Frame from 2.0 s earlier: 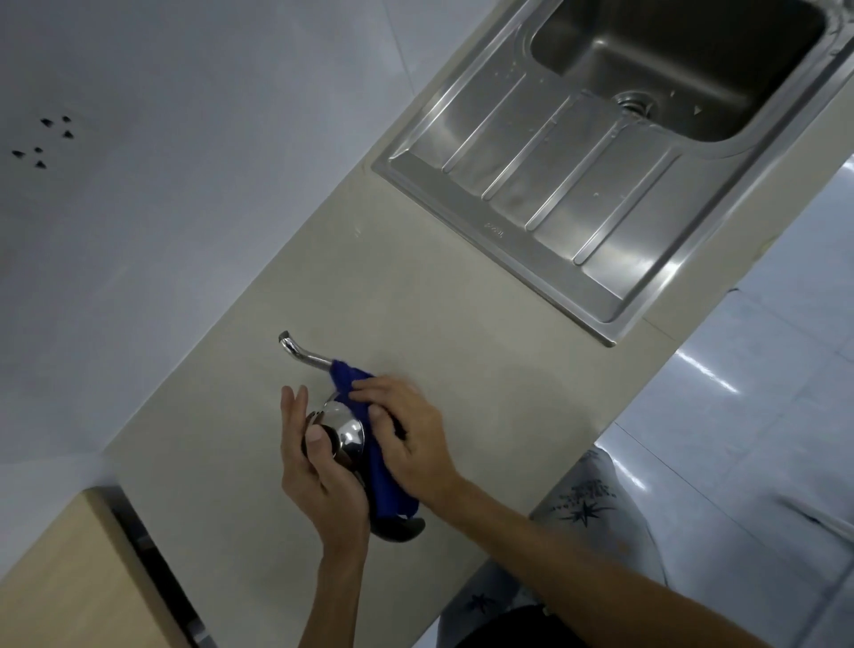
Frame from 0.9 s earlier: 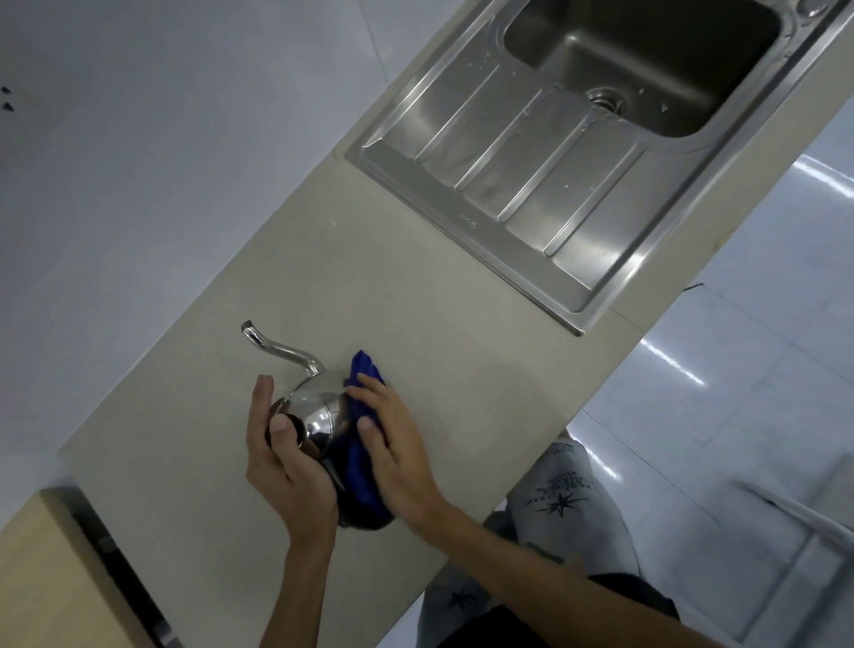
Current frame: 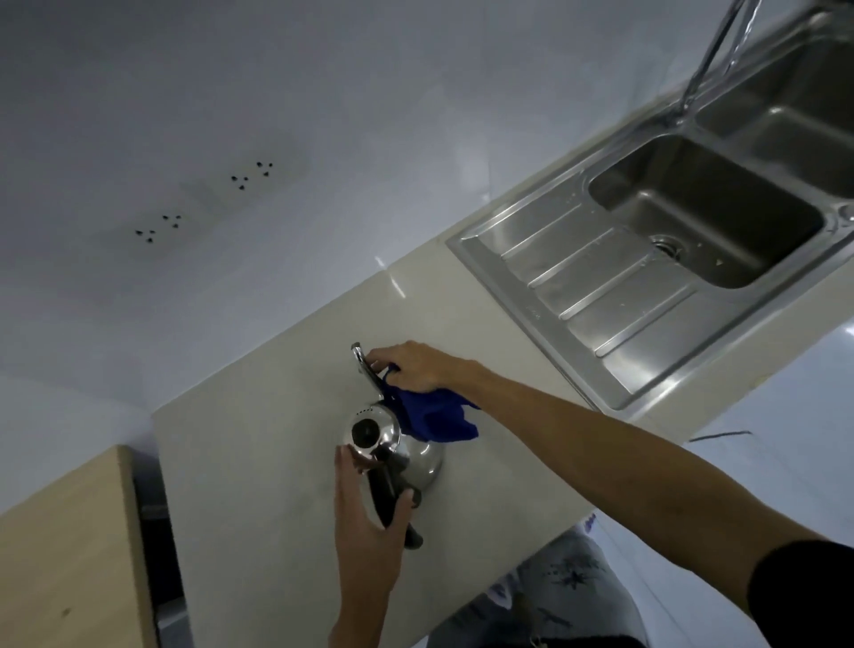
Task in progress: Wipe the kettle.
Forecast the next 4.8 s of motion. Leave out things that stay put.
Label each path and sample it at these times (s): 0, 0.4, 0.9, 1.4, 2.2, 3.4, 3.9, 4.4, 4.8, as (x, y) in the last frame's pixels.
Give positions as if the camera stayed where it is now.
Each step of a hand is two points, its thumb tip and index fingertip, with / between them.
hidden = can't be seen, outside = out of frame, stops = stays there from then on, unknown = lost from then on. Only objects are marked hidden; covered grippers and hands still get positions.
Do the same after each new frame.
steel gooseneck kettle: (395, 454) (396, 441) (386, 446) (376, 456) (368, 448) (372, 446) (358, 447) stops
blue cloth: (434, 414) (491, 426) (502, 533) (479, 589) (416, 458) (385, 423) (374, 434) (380, 435) (382, 426)
left hand: (409, 495)/(342, 444) (358, 477)/(334, 431) (319, 439)/(318, 414) (331, 397)/(338, 415) (336, 402)/(325, 378) (330, 412)/(321, 378) (332, 400)/(329, 381) (333, 408)/(325, 379) (331, 415)/(335, 384)
right hand: (395, 376)/(369, 365) (465, 377)/(437, 363) (482, 469)/(448, 443) (451, 518)/(409, 484) (412, 409)/(407, 390) (372, 399)/(362, 401) (364, 412)/(358, 394) (374, 415)/(368, 403) (366, 392)/(351, 402)

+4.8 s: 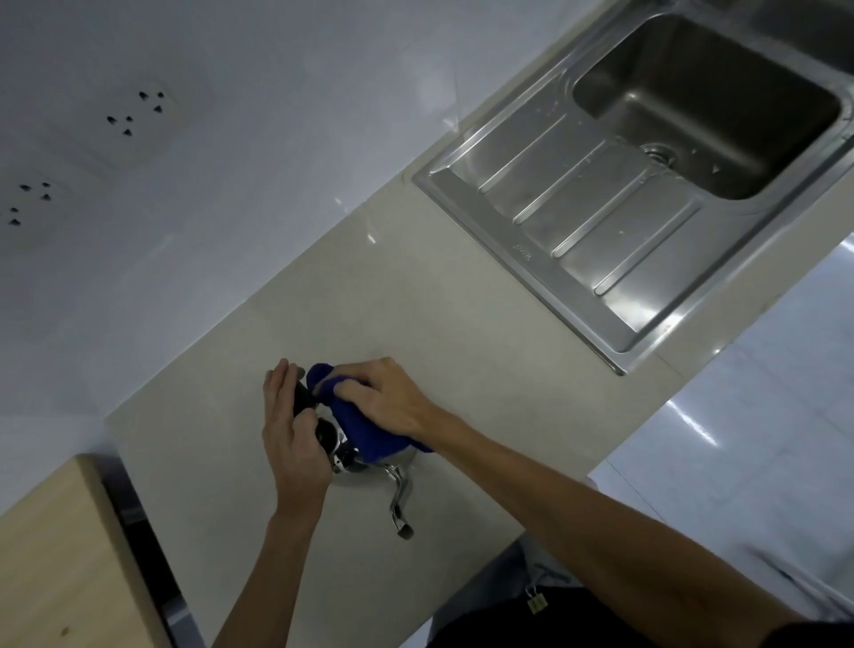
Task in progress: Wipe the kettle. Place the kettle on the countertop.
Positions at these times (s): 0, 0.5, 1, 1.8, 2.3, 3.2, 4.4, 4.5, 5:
steel gooseneck kettle: (351, 441) (347, 434) (354, 437) (362, 457) (350, 458) (364, 438) (227, 436) (219, 440) (216, 443)
blue cloth: (367, 421) (387, 450) (420, 478) (541, 388) (491, 339) stops
left hand: (305, 411)/(305, 371) (307, 412)/(311, 379) (304, 412)/(310, 378) (307, 406)/(302, 374) (303, 392)/(292, 372) (283, 403)/(285, 397) (137, 450)/(161, 465) (127, 452)/(150, 466) (128, 460)/(143, 478)
right hand: (343, 378)/(327, 393) (386, 425)/(377, 394) (415, 440)/(418, 405) (535, 347)/(513, 317) (507, 377)/(497, 334) (439, 456)/(427, 441) (285, 382)/(282, 377) (279, 385)/(279, 383) (276, 390)/(276, 387)

